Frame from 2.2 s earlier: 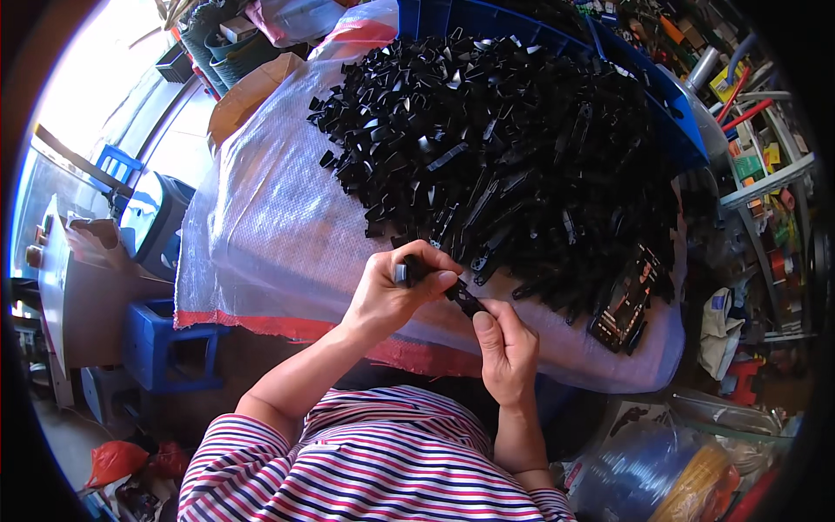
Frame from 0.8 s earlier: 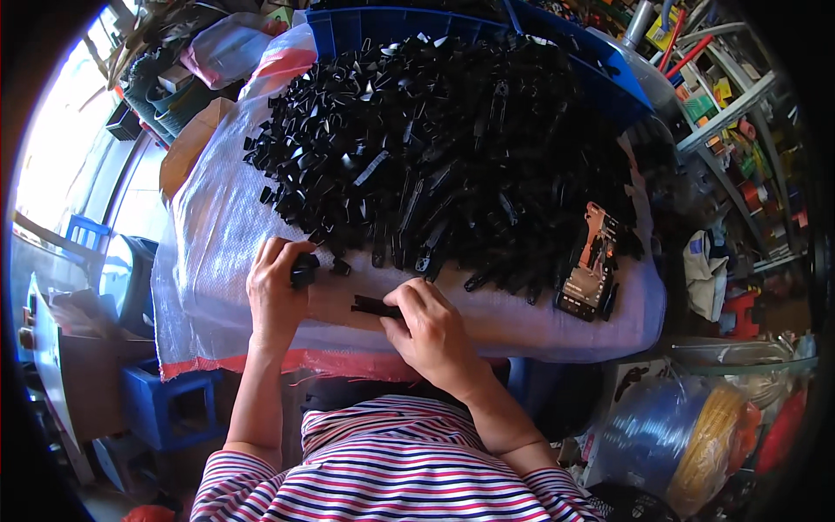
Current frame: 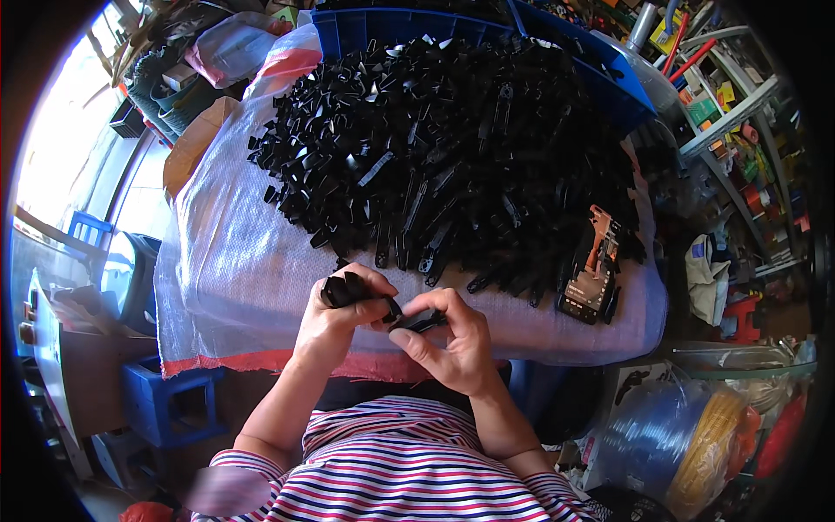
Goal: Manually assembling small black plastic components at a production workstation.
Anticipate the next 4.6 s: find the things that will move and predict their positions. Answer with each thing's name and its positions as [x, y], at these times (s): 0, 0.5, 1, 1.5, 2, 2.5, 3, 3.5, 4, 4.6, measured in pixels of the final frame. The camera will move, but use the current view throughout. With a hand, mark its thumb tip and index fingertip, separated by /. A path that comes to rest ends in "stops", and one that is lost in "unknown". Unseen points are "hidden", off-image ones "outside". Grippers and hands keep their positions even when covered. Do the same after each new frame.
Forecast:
bunch of assembled black plastic parts: [344, 291] [351, 301] [349, 287] [342, 278] [348, 281] [344, 303] [340, 291] [353, 300] [420, 312] hidden
long black plastic strip: [423, 321] [431, 314] [424, 316] [417, 306] [418, 304] [407, 307] [412, 308] [451, 309] hidden hidden
left hand: [382, 306]/[384, 291] [395, 313]/[389, 302] [387, 291]/[383, 287] [379, 276]/[376, 274] [387, 280]/[381, 273] [379, 293]/[372, 292] [379, 295]/[381, 280] [375, 303]/[390, 286] [417, 331]/[450, 310] [284, 263]/[287, 246]
right hand: [392, 340]/[406, 309] [403, 323]/[416, 306] [405, 323]/[424, 306] [411, 314]/[419, 295] [422, 312]/[426, 300] [401, 308]/[406, 308] [401, 317]/[415, 296] [427, 311]/[439, 295] [412, 329]/[438, 273] [603, 58]/[597, 47]

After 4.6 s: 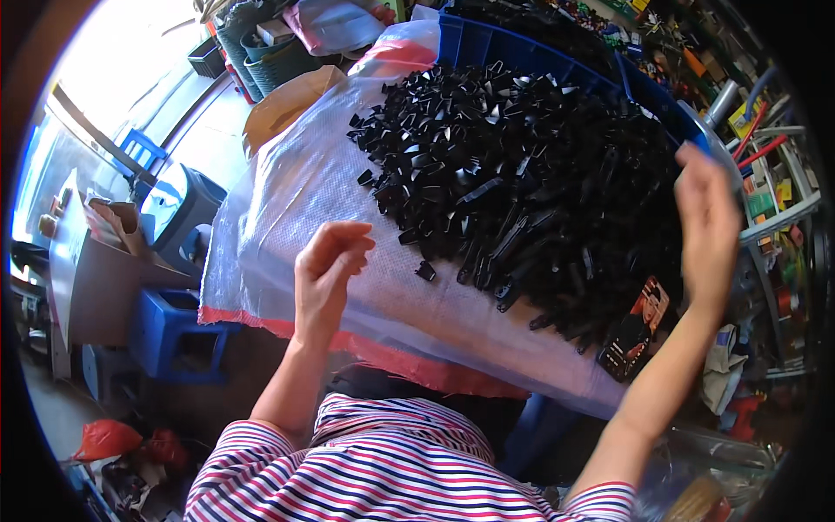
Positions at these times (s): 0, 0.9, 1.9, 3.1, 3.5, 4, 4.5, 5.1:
handful of black plastic strips: hidden hidden hidden hidden hidden hidden [679, 331] [692, 297]
left hand: [384, 252]/[389, 236] [418, 262]/[424, 258] [427, 264]/[430, 260] [422, 255]/[426, 248] [424, 260]/[428, 254] [420, 258]/[426, 252] [415, 261]/[422, 255] [413, 261]/[423, 256]
right hand: [717, 162]/[713, 147] [633, 110]/[648, 111] [629, 116]/[647, 125] [716, 359]/[712, 338] [672, 385]/[670, 377] [658, 366]/[667, 354] [673, 338]/[685, 319] [686, 295]/[695, 288]

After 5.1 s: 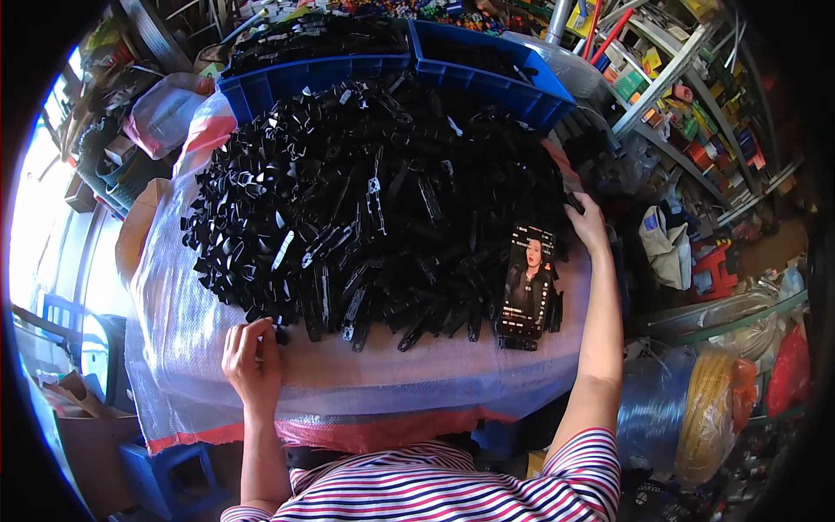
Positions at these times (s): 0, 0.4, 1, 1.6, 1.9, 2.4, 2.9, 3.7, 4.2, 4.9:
small black plastic clip: [282, 337] [282, 337] [282, 337] [282, 337] [282, 337] [282, 337] [282, 337] [290, 353] [272, 330] [280, 335]
handful of black plastic strips: [574, 204] [579, 200] [563, 161] [563, 164] [573, 167] [490, 109] hidden hidden hidden hidden
left hand: [264, 331]/[268, 323] [267, 332]/[269, 324] [266, 334]/[269, 326] [266, 333]/[269, 325] [267, 334]/[270, 326] [269, 334]/[271, 326] [250, 328]/[245, 317] [284, 353]/[281, 343] [262, 329]/[264, 317] [267, 331]/[267, 326]
right hand: [567, 205]/[573, 193] [572, 205]/[576, 193] [551, 162]/[559, 150] [555, 163]/[563, 155] [561, 165]/[570, 158] [469, 96]/[477, 86] [436, 118]/[445, 94] [360, 389]/[354, 373] [573, 313]/[579, 296] [568, 311]/[578, 295]

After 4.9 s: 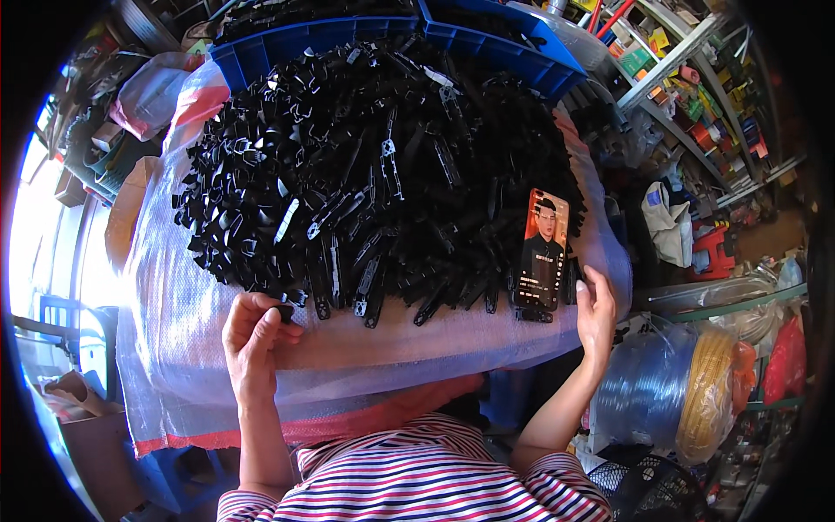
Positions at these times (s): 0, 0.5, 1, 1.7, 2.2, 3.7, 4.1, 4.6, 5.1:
small black plastic clip: [284, 313] [284, 312] [285, 316] [286, 315] [284, 319] [321, 324] [324, 329] [301, 365] hidden
few black plastic strips: hidden [575, 282] [580, 288] [500, 289] [397, 322] hidden hidden hidden hidden
long black plastic strip: hidden hidden hidden hidden hidden [361, 337] [362, 339] [331, 368] hidden
left hand: [271, 310]/[270, 304] [271, 308]/[271, 302] [273, 311]/[272, 304] [274, 311]/[275, 304] [272, 314]/[273, 306] [306, 310]/[316, 311] [312, 316]/[320, 316] [298, 361]/[304, 351] [249, 302]/[244, 293]
right hand: [578, 282]/[587, 266] [572, 291]/[581, 273] [578, 292]/[586, 281] [505, 310]/[518, 299] [533, 288]/[541, 276] [344, 346]/[361, 322] [361, 343]/[362, 328] [328, 371]/[329, 360] [404, 322]/[403, 295]

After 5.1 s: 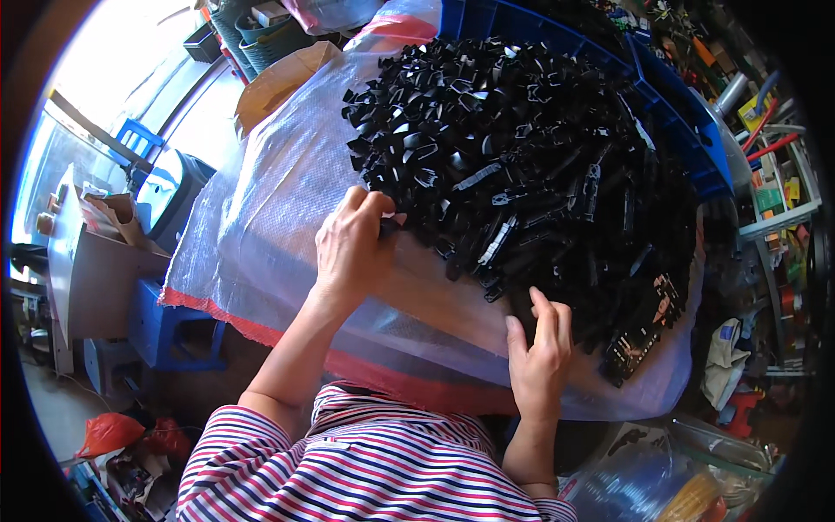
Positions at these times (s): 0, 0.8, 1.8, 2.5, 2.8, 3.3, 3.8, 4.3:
long black plastic strip: [519, 308] [472, 313] [474, 318] hidden hidden hidden hidden hidden
long black plastic strip: [527, 318] [527, 318] [527, 318] [515, 326] [506, 337] [483, 309] [512, 317] [491, 321]
bunch of assembled black plastic parts: [386, 226] [421, 281] [413, 311] [389, 222] [389, 232] [425, 272] [425, 261] [429, 278]
left hand: [384, 224]/[385, 213] [460, 294]/[467, 284] [455, 292]/[457, 286] [406, 221]/[394, 205] [397, 235]/[396, 215] [461, 294]/[476, 275] [464, 275]/[466, 273] [472, 294]/[469, 285]
right hand: [518, 320]/[534, 296] [470, 326]/[482, 310] [469, 319]/[469, 317] [518, 337]/[529, 321] [496, 346]/[514, 332] [456, 310]/[477, 287] [500, 322]/[502, 299] [491, 329]/[492, 319]

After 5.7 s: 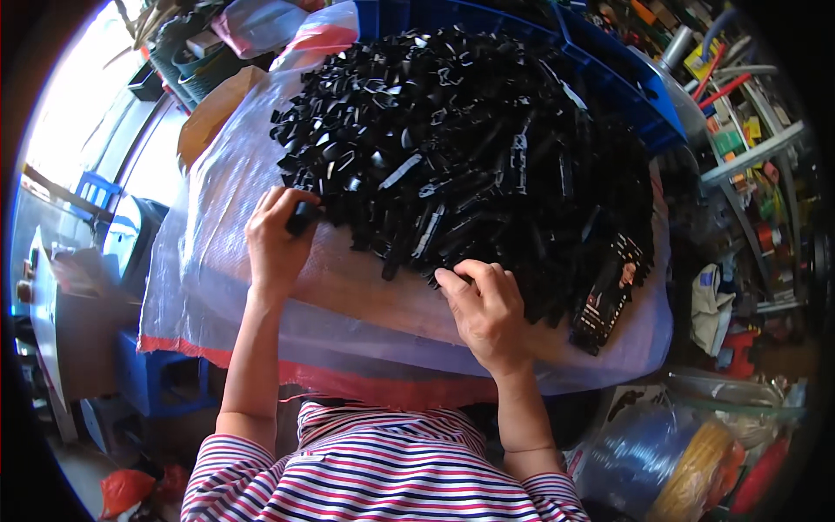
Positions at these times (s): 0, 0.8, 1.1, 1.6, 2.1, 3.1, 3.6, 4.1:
bunch of assembled black plastic parts: [301, 218] [352, 250] [361, 257] [359, 263] [355, 260] [313, 292] [376, 292] [491, 267]
long black plastic strip: [450, 277] [461, 279] [455, 287] [432, 294] [434, 293] [390, 304] hidden hidden
small black plastic clip: hidden [402, 260] [406, 271] [409, 280] [407, 277] hidden hidden hidden
left hand: [315, 212]/[312, 198] [389, 250]/[382, 240] [399, 256]/[391, 248] [408, 269]/[394, 259] [404, 264]/[390, 254] [360, 282]/[343, 278] [347, 264]/[398, 252] [436, 335]/[426, 253]
right hand: [456, 287]/[450, 273] [454, 287]/[457, 261] [453, 300]/[452, 278] [441, 303]/[438, 292] [445, 301]/[441, 295] [376, 301]/[384, 298] [369, 325]/[399, 270] [490, 296]/[495, 235]

